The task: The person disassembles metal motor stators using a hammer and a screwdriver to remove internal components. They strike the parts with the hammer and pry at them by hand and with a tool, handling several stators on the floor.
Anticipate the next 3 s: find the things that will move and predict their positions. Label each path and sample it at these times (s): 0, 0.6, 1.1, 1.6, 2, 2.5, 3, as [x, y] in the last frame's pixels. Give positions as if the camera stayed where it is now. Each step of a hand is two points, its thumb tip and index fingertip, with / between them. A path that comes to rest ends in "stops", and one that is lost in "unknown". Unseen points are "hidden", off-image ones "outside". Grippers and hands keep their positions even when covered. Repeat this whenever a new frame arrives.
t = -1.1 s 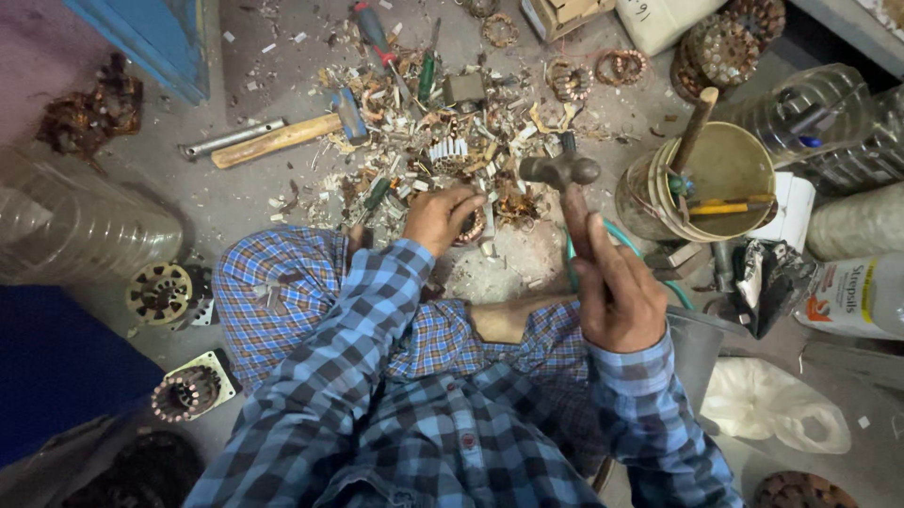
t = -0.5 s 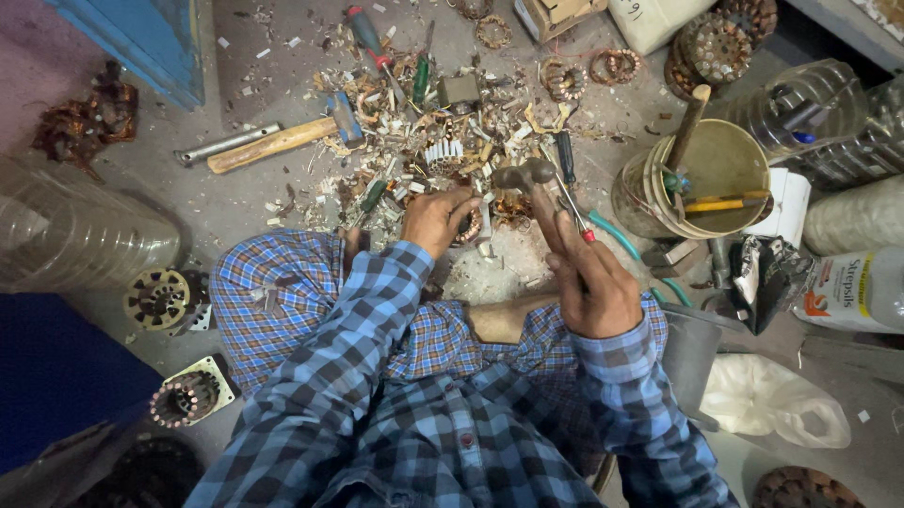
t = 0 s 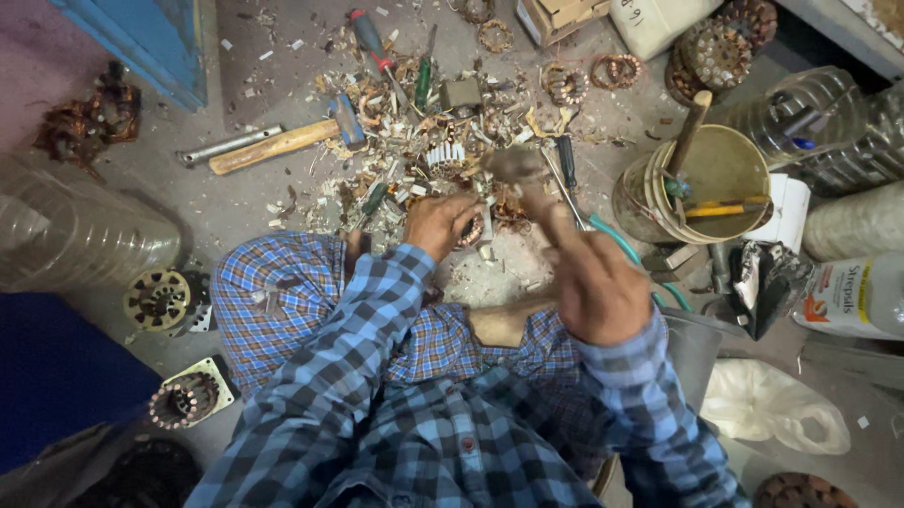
ball-peen hammer with dark wooden handle: [544, 209] [557, 221] [541, 222] [519, 215] [514, 224] [542, 259] [577, 303]
left hand: [478, 207]/[480, 200] [469, 195]/[465, 187] [475, 201]/[470, 194] [474, 204]/[473, 196] [472, 205]/[473, 196] [476, 209]/[474, 198] [445, 256]/[454, 188]
right hand: [557, 253]/[562, 213] [567, 265]/[577, 222] [550, 265]/[561, 224] [530, 254]/[534, 210] [533, 259]/[527, 221] [551, 283]/[530, 243] [462, 219]/[468, 193]

